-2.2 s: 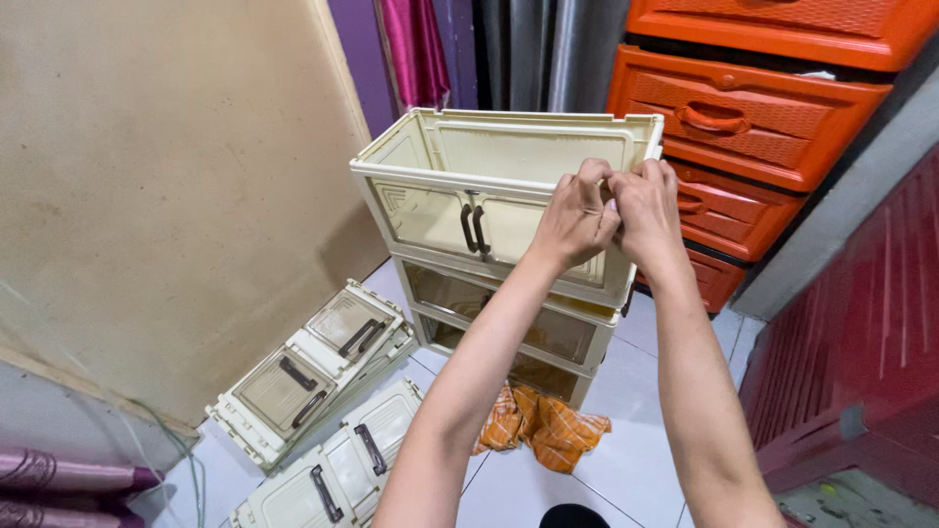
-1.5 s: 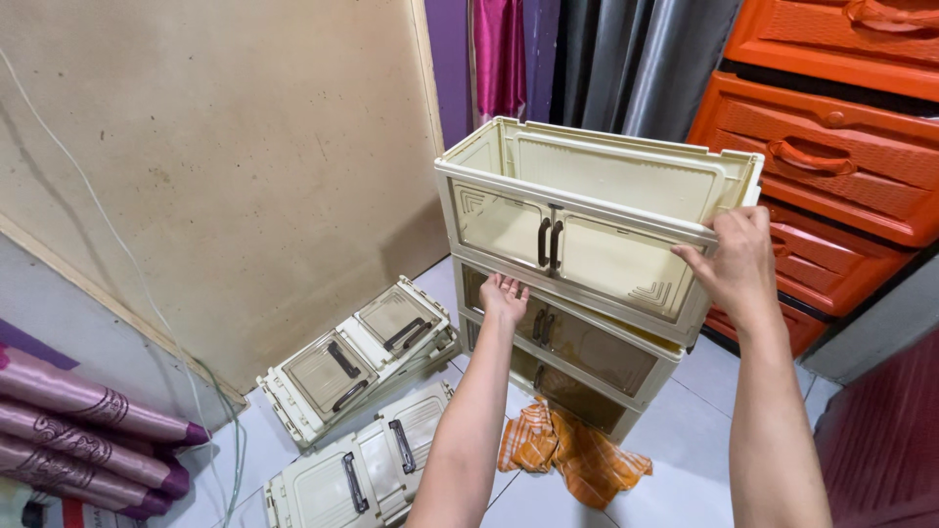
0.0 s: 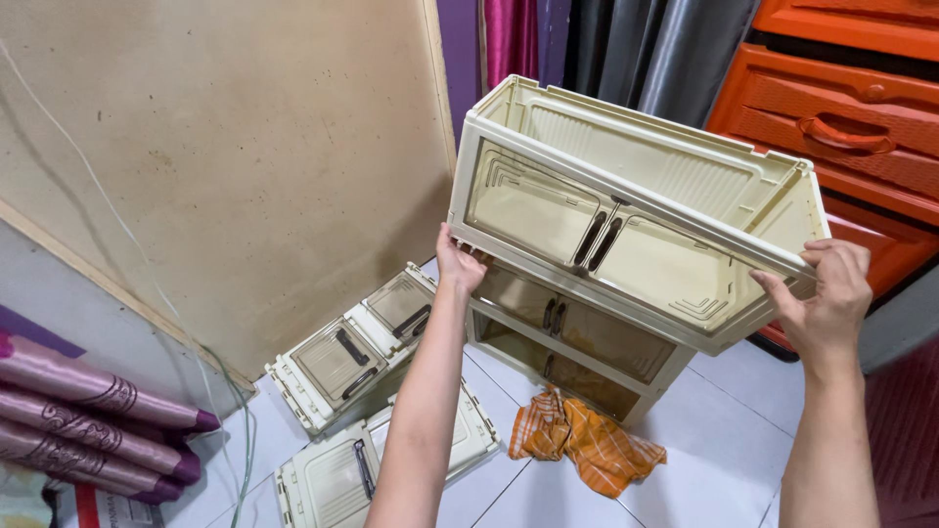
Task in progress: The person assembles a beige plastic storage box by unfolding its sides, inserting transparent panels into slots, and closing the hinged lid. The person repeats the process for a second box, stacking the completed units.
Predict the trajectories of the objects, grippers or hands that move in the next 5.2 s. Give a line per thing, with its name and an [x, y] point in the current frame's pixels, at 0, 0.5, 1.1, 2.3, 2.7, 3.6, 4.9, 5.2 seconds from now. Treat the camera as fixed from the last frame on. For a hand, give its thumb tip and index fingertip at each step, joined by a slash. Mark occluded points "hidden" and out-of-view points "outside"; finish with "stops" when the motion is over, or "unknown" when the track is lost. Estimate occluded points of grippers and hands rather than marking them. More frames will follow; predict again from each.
beige plastic storage box: [634, 213] [558, 252] [490, 390] [635, 396] [647, 437] [657, 431] [663, 436] [658, 432]
transparent door panel with dark handle: [536, 205] [450, 286] [383, 458] [571, 453] [590, 506] hidden hidden hidden
transparent door panel with dark handle: [672, 271] [623, 332] [577, 481] [712, 462] [721, 498] [736, 481] [727, 504] [737, 500]
beige plastic door frame: [605, 239] [534, 311] [478, 471] [640, 459] [657, 502] [692, 491] [678, 504] [675, 499]
left hand: [440, 221]/[466, 217] [354, 271]/[392, 270] [305, 410]/[329, 413] [475, 421]/[494, 413] [495, 477]/[497, 466] [533, 498]/[520, 477] [539, 461]/[544, 440] [553, 476]/[553, 461]
right hand: [752, 273]/[799, 271] [702, 321]/[751, 321] [679, 492]/[722, 479] [786, 454]/[803, 434] [785, 477]/[793, 461] [583, 491]/[579, 470] [556, 499]/[552, 489] [596, 500]/[612, 481]

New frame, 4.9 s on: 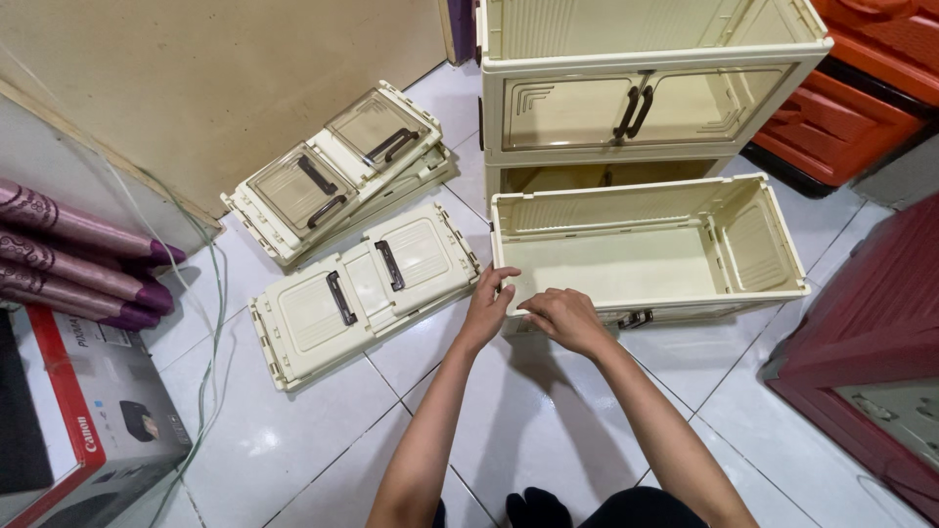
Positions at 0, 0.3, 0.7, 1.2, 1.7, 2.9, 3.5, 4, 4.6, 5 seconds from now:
transparent door panel with dark handle: hidden hidden [592, 316] [600, 326] [580, 334] [592, 357] [583, 356] [582, 379] [577, 390] [585, 390]
transparent door panel with dark handle: [690, 314] [712, 307] [712, 307] [712, 307] [712, 307] [712, 307] [712, 307] [712, 307] [712, 307] [714, 315]
beige plastic door frame: [643, 315] [641, 310] [649, 311] [650, 312] [647, 310] [642, 305] [645, 314] [644, 314] [626, 315] [624, 315]
left hand: [513, 286]/[519, 267] [526, 296]/[526, 284] [595, 313]/[586, 301] [598, 304]/[581, 304] [524, 321]/[532, 297] [521, 315]/[523, 302] [523, 327]/[535, 306] [532, 312]/[544, 299] [520, 299]/[528, 283] [611, 313]/[617, 296]
right hand: [527, 316]/[524, 309] [565, 315]/[582, 298] [637, 319]/[649, 315] [632, 322]/[645, 327] [619, 334]/[626, 325] [554, 332]/[530, 308] [587, 338]/[586, 317] [568, 347]/[557, 333] [578, 344]/[579, 339] [614, 324]/[633, 320]

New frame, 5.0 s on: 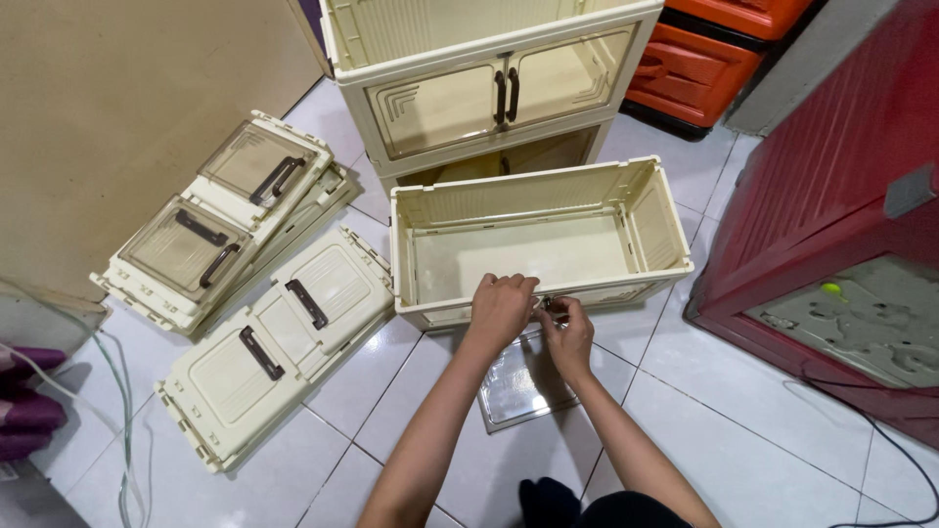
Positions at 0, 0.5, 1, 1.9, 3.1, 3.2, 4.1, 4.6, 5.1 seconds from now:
transparent door panel with dark handle: [528, 381] [528, 381] [528, 381] [528, 381] [528, 381] [528, 381] [526, 388] [514, 381] [480, 391]
transparent door panel with dark handle: [602, 298] [611, 283] [627, 302] [664, 320] [661, 338] [658, 344] [579, 387] [612, 367] [584, 373]
left hand: [532, 302]/[534, 284] [546, 297]/[535, 288] [559, 287]/[539, 279] [601, 322]/[629, 292] [611, 330]/[641, 304] [612, 335]/[645, 311] [542, 345]/[542, 324] [465, 384]/[484, 358] [419, 374]/[426, 370]
right hand: [540, 311]/[556, 302] [542, 306]/[553, 302] [543, 327]/[558, 324] [674, 287]/[658, 274] [650, 299]/[656, 288] [650, 295]/[656, 287] [607, 359]/[605, 336] [659, 351]/[660, 333] [622, 343]/[622, 327]

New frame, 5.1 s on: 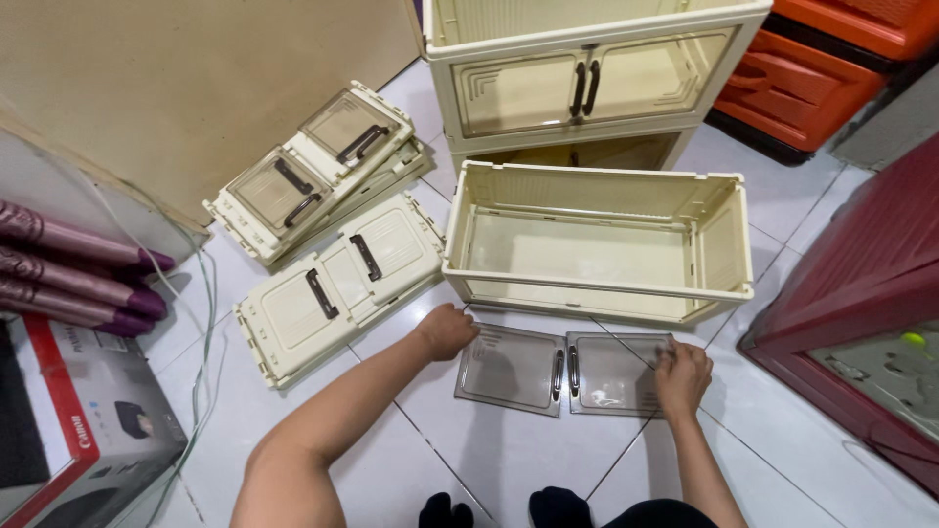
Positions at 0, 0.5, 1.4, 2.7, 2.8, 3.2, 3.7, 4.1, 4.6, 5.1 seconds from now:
beige plastic door frame: [594, 304] [596, 296] [595, 286] [603, 285] [602, 285] [604, 277] [600, 261] [595, 281] [583, 289] [566, 289]
left hand: [456, 340]/[463, 338] [445, 289]/[452, 239] [458, 279]/[457, 266] [462, 272]/[461, 255] [467, 275]/[467, 255] [471, 263]/[474, 237] [462, 276]/[472, 249] [458, 272]/[463, 250] [515, 278]/[517, 256] [698, 301]/[699, 262]
right hand: [665, 352]/[668, 337] [518, 290]/[515, 272] [466, 276]/[472, 271] [494, 297]/[489, 291] [485, 300]/[480, 291] [482, 294]/[480, 291] [483, 289]/[488, 293] [517, 312]/[513, 300] [724, 272]/[716, 255] [738, 290]/[741, 274]

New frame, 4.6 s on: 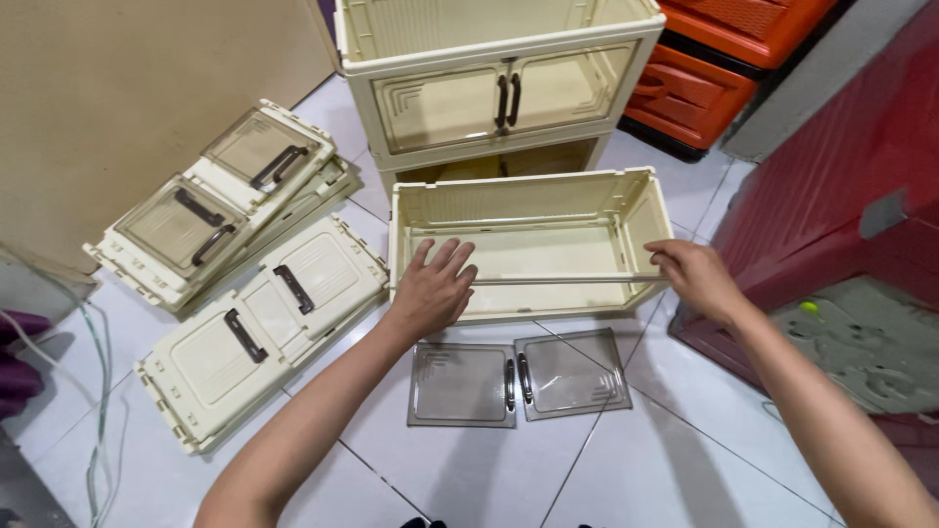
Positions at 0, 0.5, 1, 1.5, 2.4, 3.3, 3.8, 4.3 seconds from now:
beige plastic door frame: [536, 295] [514, 298] [524, 290] [524, 285] [512, 286] stops
left hand: [468, 293]/[467, 270] [639, 292]/[634, 256] [660, 279]/[621, 281] [655, 271]/[623, 264] [631, 303]/[630, 304] [621, 296]/[611, 297] [614, 323]/[607, 302] [609, 311]/[610, 288]
right hand: [657, 262]/[648, 248] [670, 277]/[671, 262] [665, 283]/[672, 267] [662, 279]/[675, 269] [657, 278]/[676, 268] [666, 288]/[683, 278] stops

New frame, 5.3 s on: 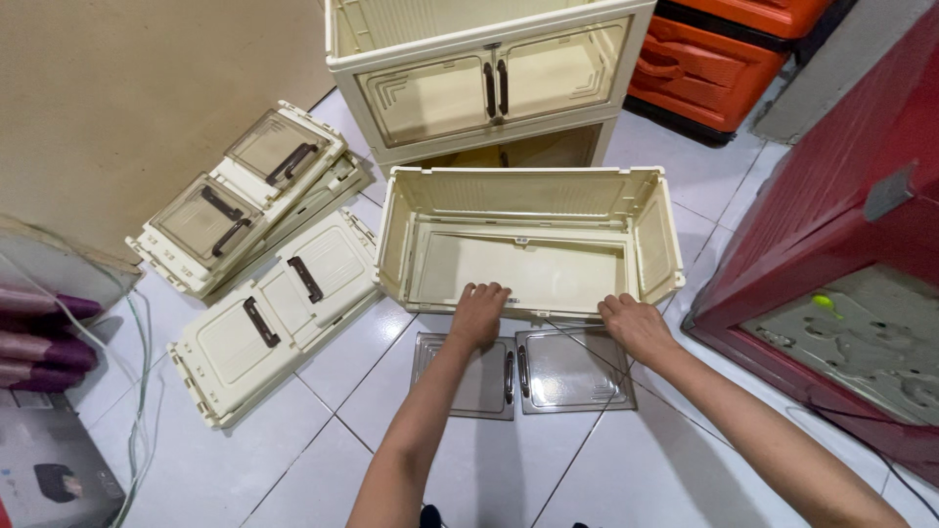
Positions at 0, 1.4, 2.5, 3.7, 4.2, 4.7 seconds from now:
beige plastic storage box: [525, 245] [525, 245] [525, 245] [544, 238] [549, 249] [553, 246]
beige plastic door frame: [521, 274] [519, 313] [525, 378] stops
left hand: [492, 310]/[507, 293] [437, 377]/[424, 365] [414, 308]/[414, 299] [408, 245]/[388, 188] [399, 242]/[391, 189] [394, 239]/[392, 189]
right hand: [617, 321]/[607, 308] [630, 368]/[622, 357] [573, 346]/[571, 327] [434, 218]/[418, 171] [423, 210]/[418, 190] [417, 197]/[413, 195]

